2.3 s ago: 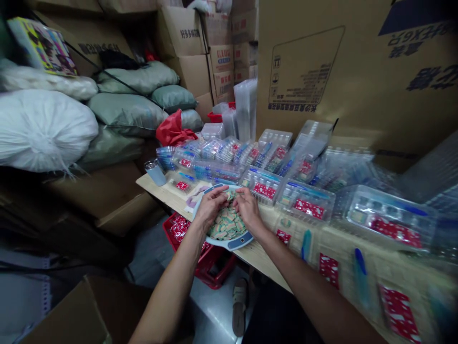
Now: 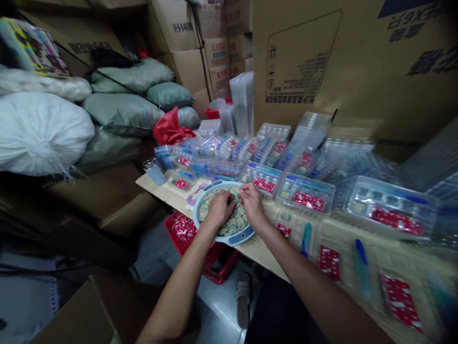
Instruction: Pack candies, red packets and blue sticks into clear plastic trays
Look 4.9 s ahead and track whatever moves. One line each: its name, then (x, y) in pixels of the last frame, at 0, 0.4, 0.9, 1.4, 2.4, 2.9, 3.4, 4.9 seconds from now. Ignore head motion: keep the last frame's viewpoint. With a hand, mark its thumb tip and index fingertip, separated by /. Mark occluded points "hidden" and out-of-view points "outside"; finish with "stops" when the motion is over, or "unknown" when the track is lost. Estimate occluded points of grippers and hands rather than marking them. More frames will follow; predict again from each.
small stack of green-and-beige candies: (241, 194) (236, 194) (234, 195) (233, 190) (232, 189) (218, 192) (224, 191) (323, 220)
left hand: (233, 204)/(234, 203) (227, 194)/(227, 196) (225, 191)/(224, 188) (235, 192)/(235, 187) (234, 193)/(232, 187) (220, 191)/(221, 188) (226, 191)/(227, 189) (328, 226)/(327, 217)

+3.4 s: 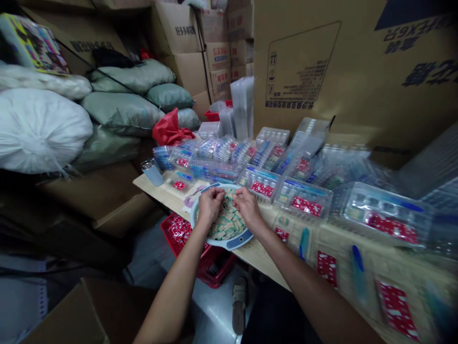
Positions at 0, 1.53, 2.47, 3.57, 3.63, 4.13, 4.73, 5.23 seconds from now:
small stack of green-and-beige candies: (222, 194) (321, 226) (323, 235) (329, 236) stops
left hand: (224, 194)/(225, 192) (325, 232)/(324, 223) (322, 236)/(327, 241) (230, 205)/(232, 202) (231, 205)/(234, 202) (223, 196)/(222, 199) (225, 196)/(224, 198) (228, 201)/(227, 196)

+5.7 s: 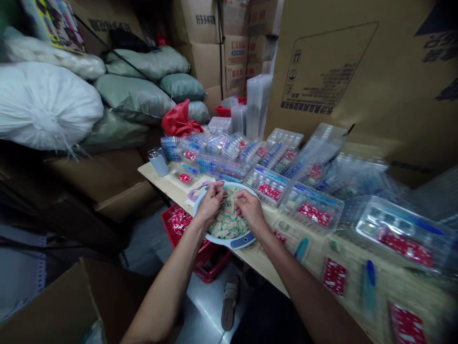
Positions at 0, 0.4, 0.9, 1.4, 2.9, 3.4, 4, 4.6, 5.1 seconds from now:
small stack of green-and-beige candies: (219, 190) (227, 193) (235, 194) (237, 196) (231, 199) (232, 198) (234, 197) (230, 194) (352, 242)
left hand: (224, 195)/(223, 186) (231, 193)/(226, 187) (236, 195)/(238, 193) (238, 200)/(239, 193) (233, 202)/(231, 197) (234, 210)/(231, 211) (234, 202)/(233, 195) (239, 200)/(231, 192) (366, 255)/(362, 236)
right hand: (235, 200)/(234, 201) (231, 203)/(231, 203) (235, 199)/(236, 200) (238, 199)/(237, 192) (233, 201)/(234, 200) unknown

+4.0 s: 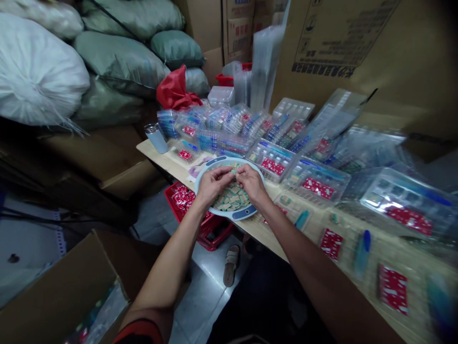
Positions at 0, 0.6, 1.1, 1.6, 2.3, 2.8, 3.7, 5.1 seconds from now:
small stack of green-and-beige candies: (235, 171) (230, 167) (348, 209) (392, 242) (400, 247) (386, 254) stops
left hand: (235, 175)/(234, 169) (240, 173)/(232, 166) (367, 222)/(365, 205) (403, 249)/(407, 248) (400, 260)/(391, 261) (298, 200)/(307, 201) (236, 166)/(235, 167) (234, 167)/(232, 162)
right hand: (235, 175)/(236, 175) (234, 171)/(237, 159) (381, 286)/(371, 259) (379, 309)/(376, 277) (380, 312)/(376, 278) (394, 305)/(378, 279) (238, 171)/(235, 167) (236, 169)/(237, 170)

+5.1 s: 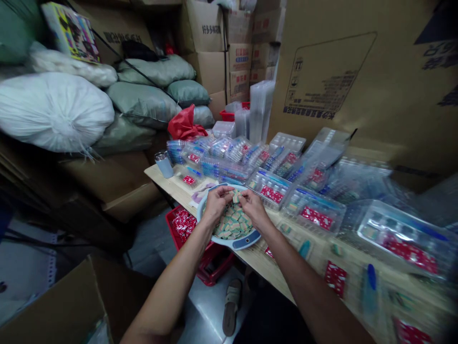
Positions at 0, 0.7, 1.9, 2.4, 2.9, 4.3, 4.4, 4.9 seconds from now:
small stack of green-and-beige candies: (236, 196) (238, 195) (232, 191) (235, 190) hidden outside outside outside
right hand: (238, 196)/(239, 197) (238, 195)/(240, 197) (240, 203)/(231, 187) (240, 205)/(234, 183) (372, 304)/(350, 269) outside outside outside

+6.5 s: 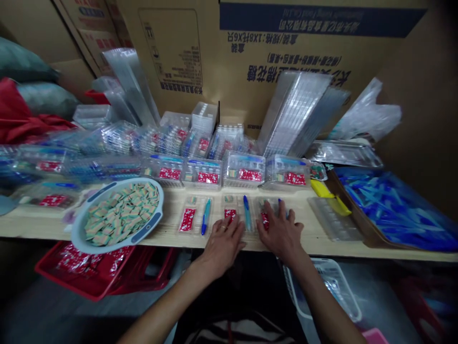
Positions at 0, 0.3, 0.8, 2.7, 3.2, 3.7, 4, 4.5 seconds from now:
clear tray with red packet and blue stick: (272, 212) (276, 213) (240, 207) (205, 209) (204, 204) (207, 209) (205, 209) (209, 215)
clear tray with red packet and blue stick: (272, 218) (276, 217) (241, 212) (205, 213) (204, 208) (207, 212) (205, 212) (208, 217)
clear tray with red packet and blue stick: (237, 214) (237, 214) (240, 216) (204, 217) (204, 210) (207, 215) (205, 215) (209, 220)
clear tray with red packet and blue stick: (195, 216) (195, 216) (195, 216) (205, 219) (203, 213) (207, 218) (204, 218) (208, 223)
left hand: (242, 241)/(245, 224) (241, 242)/(247, 227) (217, 240)/(225, 226) (209, 211)/(203, 194) (220, 210)/(215, 193) (200, 199)/(196, 186) (190, 205)/(183, 197) (206, 217)/(200, 201)
right hand: (260, 220)/(267, 203) (267, 225)/(272, 204) (229, 223)/(237, 198) (227, 212)/(228, 196) unknown

